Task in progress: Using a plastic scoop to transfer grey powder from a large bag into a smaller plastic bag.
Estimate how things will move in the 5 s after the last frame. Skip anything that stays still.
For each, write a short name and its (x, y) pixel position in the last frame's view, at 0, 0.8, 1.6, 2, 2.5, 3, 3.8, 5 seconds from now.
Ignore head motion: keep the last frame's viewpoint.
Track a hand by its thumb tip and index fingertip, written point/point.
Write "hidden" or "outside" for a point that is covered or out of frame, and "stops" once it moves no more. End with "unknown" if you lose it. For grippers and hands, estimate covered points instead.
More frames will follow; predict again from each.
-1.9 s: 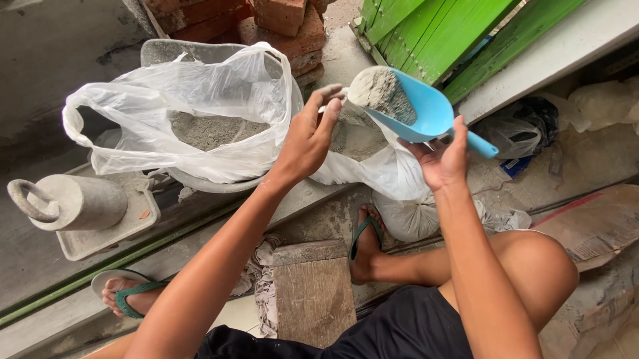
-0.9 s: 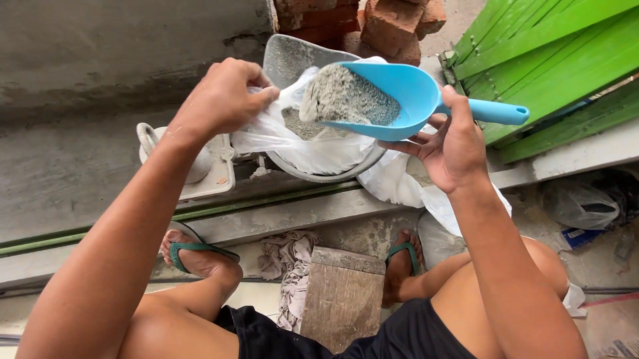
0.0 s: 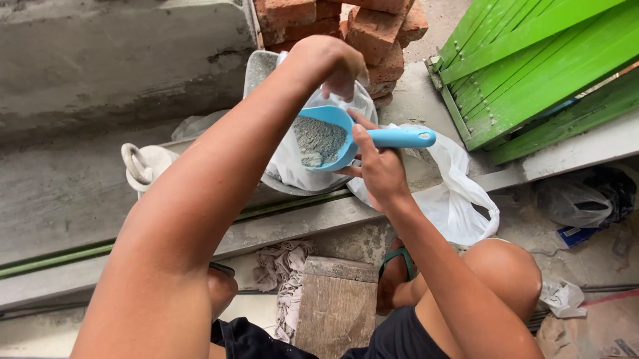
blue plastic scoop: (337, 138) (339, 115) (337, 114) (328, 117) (335, 115) (321, 117) (391, 84) (419, 175)
large translucent plastic bag of powder: (310, 140) (295, 131) (281, 133) (295, 132) (295, 124) (290, 130) (296, 114) (296, 114)
left hand: (343, 96)/(366, 81) (254, 135)/(248, 149) (213, 130)/(204, 149) (293, 101)/(263, 69) (252, 65)/(247, 71) (254, 73)/(249, 77) (317, 147)/(282, 138) (515, 189)/(535, 189)
right hand: (356, 127)/(347, 111) (361, 103)/(358, 86) (360, 104)/(357, 84) (352, 106)/(348, 88) (357, 102)/(354, 85) (330, 130)/(330, 99) (429, 88)/(437, 62) (420, 208)/(430, 185)

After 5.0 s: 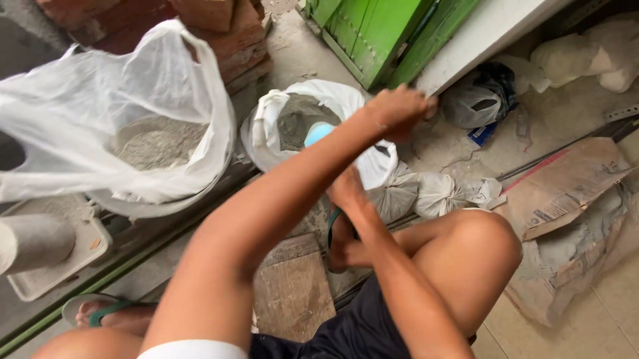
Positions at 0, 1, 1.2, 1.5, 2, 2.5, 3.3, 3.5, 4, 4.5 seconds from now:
blue plastic scoop: (321, 136) (343, 112) (332, 116) (331, 111) (338, 101) (316, 100) (326, 117) (330, 118) (325, 126) (358, 111)
small white plastic bag of powder: (312, 130) (337, 126) (331, 121) (330, 119) (305, 111) (295, 109) (294, 120) (299, 122) (299, 124) (284, 133)
left hand: (406, 120)/(424, 114) (347, 112)/(329, 85) (352, 143)/(329, 125) (315, 147)/(316, 147) (270, 130)/(275, 108) (266, 130)/(276, 108) (270, 136)/(272, 123) (274, 135)/(276, 123) (269, 134)/(272, 125) (275, 137)/(265, 120)
right hand: (334, 167)/(334, 142) (333, 119)/(354, 99) (326, 126)/(337, 109) (322, 125)/(331, 102) (330, 109)/(333, 90) (313, 102)/(312, 85) (348, 116)/(350, 114) (351, 121)/(352, 125) (347, 137)/(355, 128) (393, 128)/(393, 117)

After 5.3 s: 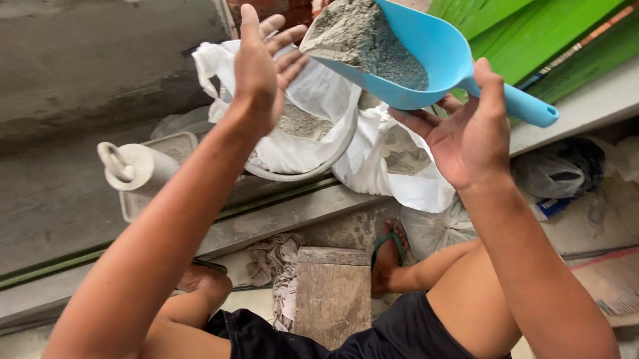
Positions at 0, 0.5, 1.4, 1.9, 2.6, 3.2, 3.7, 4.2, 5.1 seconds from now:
blue plastic scoop: (419, 60) (343, 92) (314, 77) (317, 86) (313, 99) (317, 116) (334, 90) (311, 91) (276, 124)
large translucent plastic bag of powder: (295, 110) (295, 110) (278, 117) (273, 109) (274, 114) (297, 113) (280, 119) (263, 119) (258, 96)
left hand: (251, 13)/(283, 18) (256, 77)/(241, 28) (267, 103)/(244, 69) (286, 165)/(298, 171) (228, 80)/(214, 63) (341, 50)/(356, 45) (229, 154)/(243, 149) (201, 132)/(211, 123) (184, 68)/(187, 54)
right hand: (478, 67)/(450, 66) (377, 89)/(369, 74) (343, 59)/(334, 49) (344, 65)/(333, 56) (337, 82)/(326, 78) (322, 107)/(315, 94) (357, 77)/(352, 65) (339, 76)/(335, 64) (282, 146)/(266, 142)

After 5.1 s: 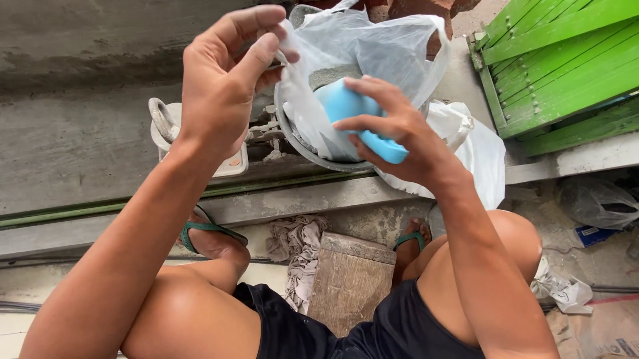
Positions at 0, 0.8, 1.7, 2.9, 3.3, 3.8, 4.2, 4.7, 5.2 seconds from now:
blue plastic scoop: (354, 112) (386, 71) (361, 94) (368, 107) (371, 93) (349, 108) (345, 116) (478, 62) (594, 179)
large translucent plastic bag of powder: (344, 78) (332, 101) (345, 89) (346, 88) (331, 99) (343, 85) (345, 90) (335, 91) (335, 91)
left hand: (277, 35)/(282, 18) (298, 50)/(270, 9) (311, 42)/(313, 54) (443, 7)/(440, 34) (399, 22)/(388, 16) (274, 80)/(259, 95) (281, 74)/(278, 85) (285, 76)/(245, 68) (578, 167)/(564, 142)
right hand: (355, 137)/(340, 130) (385, 78)/(377, 53) (360, 121)/(349, 89) (353, 122)/(338, 102) (355, 111)/(340, 89) (356, 128)/(339, 102) (351, 140)/(329, 122) (570, 74)/(542, 30) (620, 207)/(638, 196)

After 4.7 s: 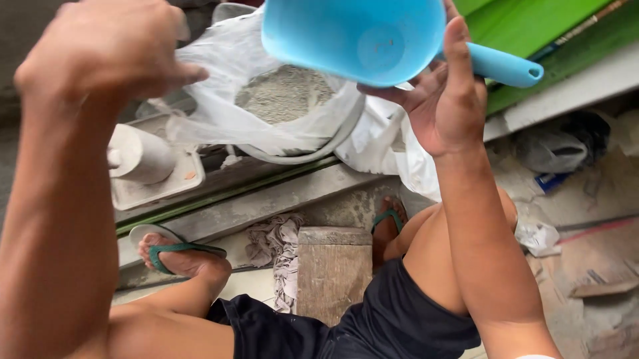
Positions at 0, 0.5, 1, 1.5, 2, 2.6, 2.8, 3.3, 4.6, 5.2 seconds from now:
blue plastic scoop: (384, 35) (520, 128) (389, 149) (391, 149) (432, 163) (435, 125) (433, 127) (415, 115) (422, 128) (430, 172)
small white plastic bag of powder: (394, 145) (394, 145) (406, 118) (406, 117) (439, 116) (430, 124) (428, 117) (420, 107) (425, 115) (396, 118)
left hand: (201, 78)/(157, 77) (497, 120)/(480, 99) (422, 193)/(431, 172) (424, 164)/(418, 161) (479, 97)/(495, 73) (394, 128)/(398, 126) (393, 126)/(402, 113) (386, 127)/(393, 100) (424, 156)/(433, 129) (469, 118)/(475, 119)
right hand: (458, 33)/outside (544, 150)/(560, 137) (417, 167)/(429, 163) (401, 164)/(411, 155) (424, 154)/(434, 140) (428, 131)/(434, 113) (433, 139)/(437, 123) (413, 115)/(428, 114) (449, 140)/(447, 141) (432, 148)/(443, 148)

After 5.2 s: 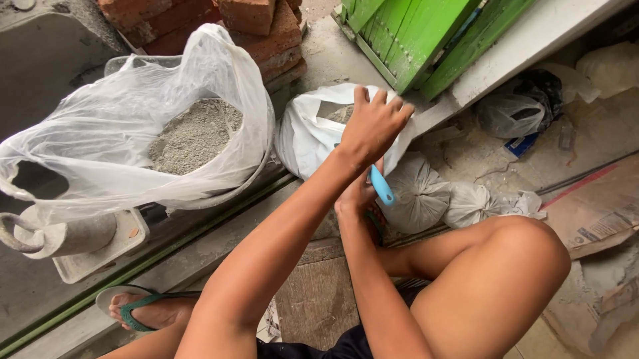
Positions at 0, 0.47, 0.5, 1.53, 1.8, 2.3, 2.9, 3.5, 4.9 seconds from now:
blue plastic scoop: (375, 177) (382, 143) (385, 142) (267, 62) (224, 108) (184, 119) (219, 93) (190, 121) (186, 178)
large translucent plastic bag of powder: (165, 130) (165, 130) (165, 130) (165, 130) (148, 152) (153, 150) (181, 144) (147, 153) (167, 127)
small white plastic bag of powder: (334, 128) (348, 149) stops
left hand: (394, 118)/(401, 118) (332, 145)/(350, 128) (325, 147)/(344, 128) (84, 150)/(30, 119) (20, 147)/(36, 138) (29, 166)/(34, 144) (148, 197)/(155, 187) (109, 172)/(25, 133) (211, 62)/(184, 83)
right hand: (370, 154)/(384, 150) (405, 160)/(415, 150) (409, 161)/(418, 150) (329, 71)/(315, 58) (266, 97)/(253, 84) (207, 110)/(213, 76) (248, 81)/(246, 51) (206, 109)/(205, 76) (170, 185)/(165, 174)

